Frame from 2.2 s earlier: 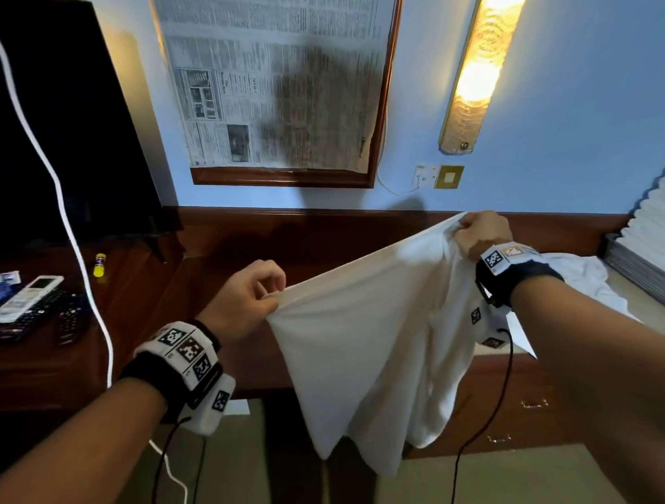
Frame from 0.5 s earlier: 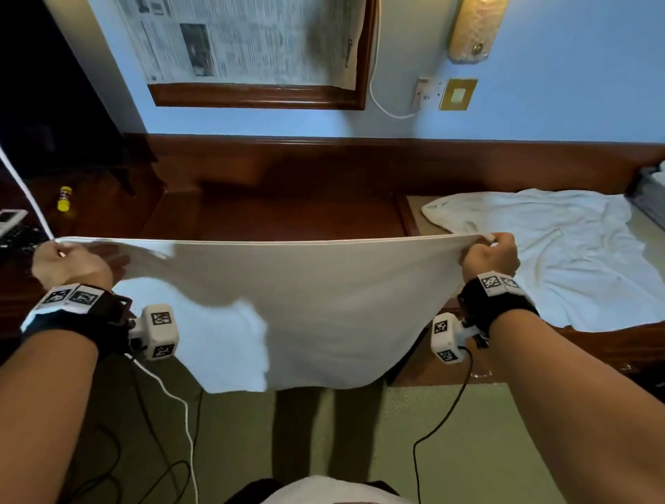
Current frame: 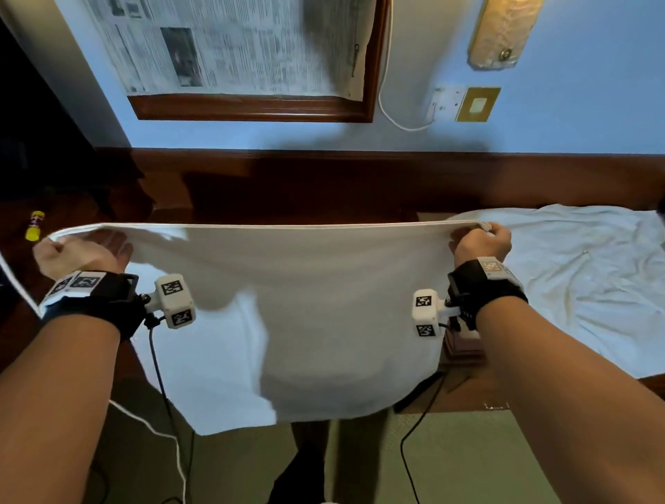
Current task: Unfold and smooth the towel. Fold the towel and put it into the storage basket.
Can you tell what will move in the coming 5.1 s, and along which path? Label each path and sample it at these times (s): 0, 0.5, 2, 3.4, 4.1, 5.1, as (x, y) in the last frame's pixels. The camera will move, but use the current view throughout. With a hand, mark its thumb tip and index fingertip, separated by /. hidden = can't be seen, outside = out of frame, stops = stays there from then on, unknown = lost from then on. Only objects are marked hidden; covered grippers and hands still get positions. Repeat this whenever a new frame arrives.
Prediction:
white hotel towel with gold lettering: (286, 317) (292, 265) (284, 270) (284, 276) (276, 274) (280, 279)
right hand: (479, 240)/(479, 221) (403, 196)/(411, 189) (351, 292)/(367, 273) (410, 325)/(413, 317) (300, 267)/(302, 267) (392, 343)/(407, 348)

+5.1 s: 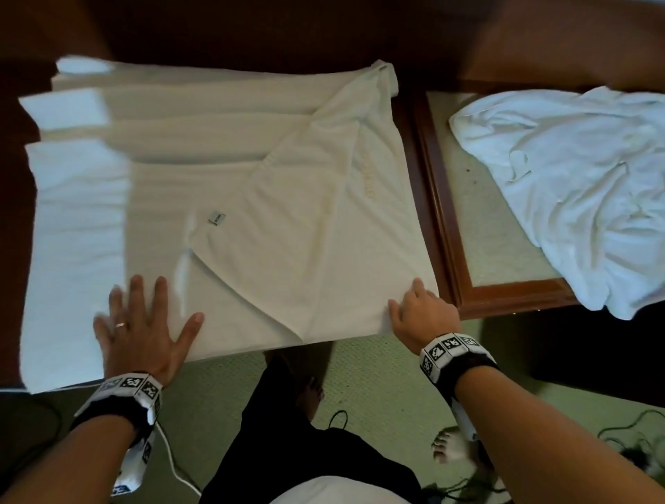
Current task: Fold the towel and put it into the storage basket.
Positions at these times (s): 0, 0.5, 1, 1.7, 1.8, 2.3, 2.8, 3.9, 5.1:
white hotel towel with gold lettering: (223, 213) (230, 211) (218, 219) (220, 221) (221, 221) (226, 218) (232, 213) (247, 230) (243, 214)
left hand: (197, 315)/(163, 287) (193, 318)/(155, 282) (193, 322)/(158, 283) (187, 327)/(148, 290) (185, 329)/(147, 291) (186, 328)/(152, 291) (185, 371)/(170, 310) (31, 278)/(37, 298) (179, 294)/(158, 258)
right hand: (391, 301)/(407, 301) (205, 271)/(218, 250) (330, 245)/(344, 261) (417, 330)/(423, 337) (402, 324)/(405, 315) (355, 293)/(356, 260) (342, 344)/(340, 284) (431, 246)/(422, 249) (335, 265)/(350, 226)

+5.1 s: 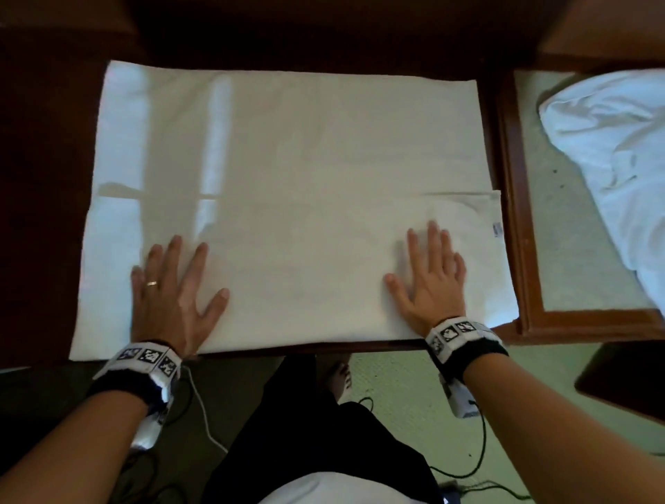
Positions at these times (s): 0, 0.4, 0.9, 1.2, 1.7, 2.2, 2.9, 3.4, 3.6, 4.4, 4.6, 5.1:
white hotel towel with gold lettering: (293, 211) (290, 210) (295, 210) (292, 208) (299, 239) (291, 243) (304, 233) (298, 279) (297, 279) (288, 267) (291, 265) (290, 273)
left hand: (225, 294)/(205, 253) (267, 303)/(250, 255) (247, 285)/(238, 236) (188, 252)/(139, 215) (218, 248)/(201, 233) (185, 136)/(189, 102) (153, 93)/(143, 101) (180, 350)/(184, 310) (198, 357)/(207, 307) (159, 347)/(181, 303) (120, 339)/(136, 295) (190, 312)/(188, 268)
right hand: (390, 275)/(410, 232) (391, 272)/(400, 231) (364, 275)/(371, 233) (369, 275)/(376, 228) (414, 247)/(419, 235) (410, 133)/(403, 95) (456, 110)/(463, 108) (462, 331)/(460, 317) (455, 334)/(447, 297) (470, 353)/(451, 304) (399, 338)/(375, 300) (316, 311)/(325, 276)

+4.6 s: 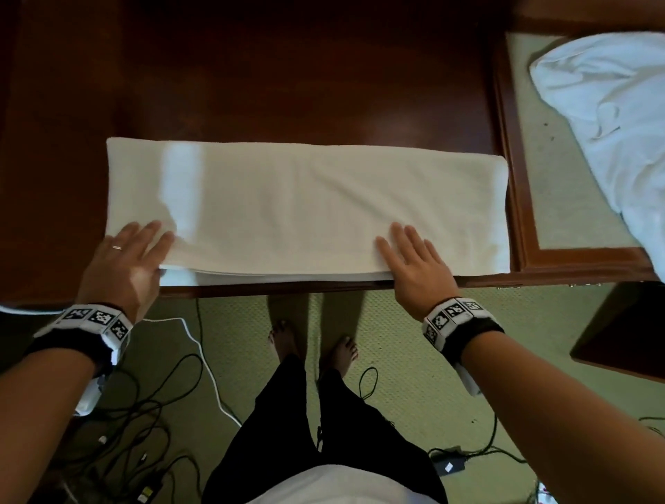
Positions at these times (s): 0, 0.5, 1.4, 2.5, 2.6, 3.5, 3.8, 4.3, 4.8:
white hotel towel with gold lettering: (306, 211) (307, 216) (293, 221) (295, 220) (297, 221) (375, 157) (360, 194) (353, 197) (360, 183)
left hand: (151, 278)/(165, 236) (219, 245)/(213, 210) (279, 245)/(263, 207) (345, 247)/(326, 200) (339, 251)/(323, 203) (268, 251)/(263, 248) (247, 231)/(258, 214) (257, 224)/(268, 216) (258, 225)/(277, 213)
right hand: (409, 274)/(385, 239) (333, 246)/(339, 217) (448, 204)/(463, 176) (480, 226)/(491, 224) (472, 231)/(484, 231) (426, 124)/(417, 127) (341, 269)/(335, 261) (352, 291)/(350, 275) (368, 288)/(370, 268)

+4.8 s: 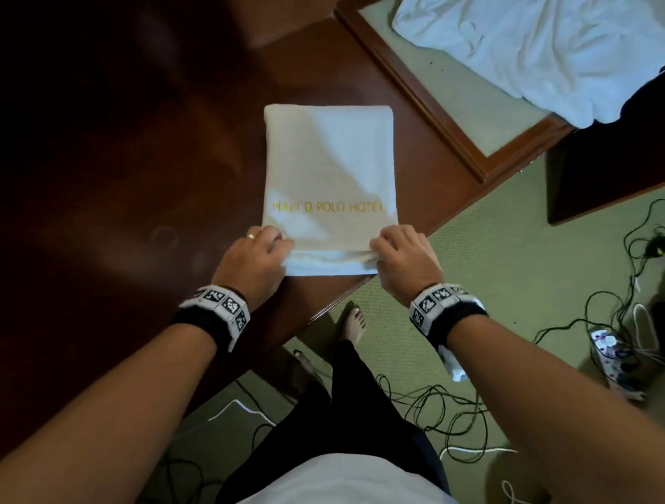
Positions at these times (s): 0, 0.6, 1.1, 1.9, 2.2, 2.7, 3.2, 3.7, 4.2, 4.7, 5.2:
white hotel towel with gold lettering: (329, 189) (330, 191) (334, 187) (338, 184) (337, 189) (374, 196) (650, 40) outside outside outside outside
left hand: (272, 272)/(281, 253) (309, 263)/(288, 251) (302, 212)/(284, 181) (295, 206)/(270, 177) (313, 217)/(280, 224) (354, 195)/(321, 191) (654, 21)/(590, 28) outside outside outside outside
right hand: (388, 265)/(379, 249) (378, 254)/(383, 249) (371, 214)/(380, 197) (375, 207)/(387, 181) (365, 219)/(391, 215) (415, 190)/(432, 196) outside outside outside outside outside

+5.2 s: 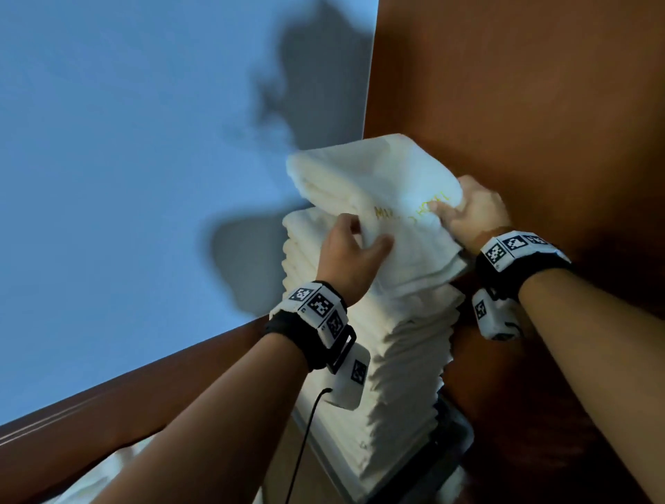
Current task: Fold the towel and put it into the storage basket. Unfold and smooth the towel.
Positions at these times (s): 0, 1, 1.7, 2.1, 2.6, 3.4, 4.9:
white hotel towel with gold lettering: (382, 208) (353, 248) (345, 217) stops
white hotel towel with gold lettering: (104, 476) (104, 476) (104, 476) (104, 476) (104, 476) outside hidden
left hand: (393, 234)/(368, 231) (344, 249)/(330, 223) (298, 276)/(290, 246) (80, 461)/(72, 461) outside outside unknown
right hand: (431, 203)/(451, 200) (365, 274)/(357, 256) (376, 263)/(389, 264) (240, 408)/(253, 412) outside outside/(166, 503) unknown

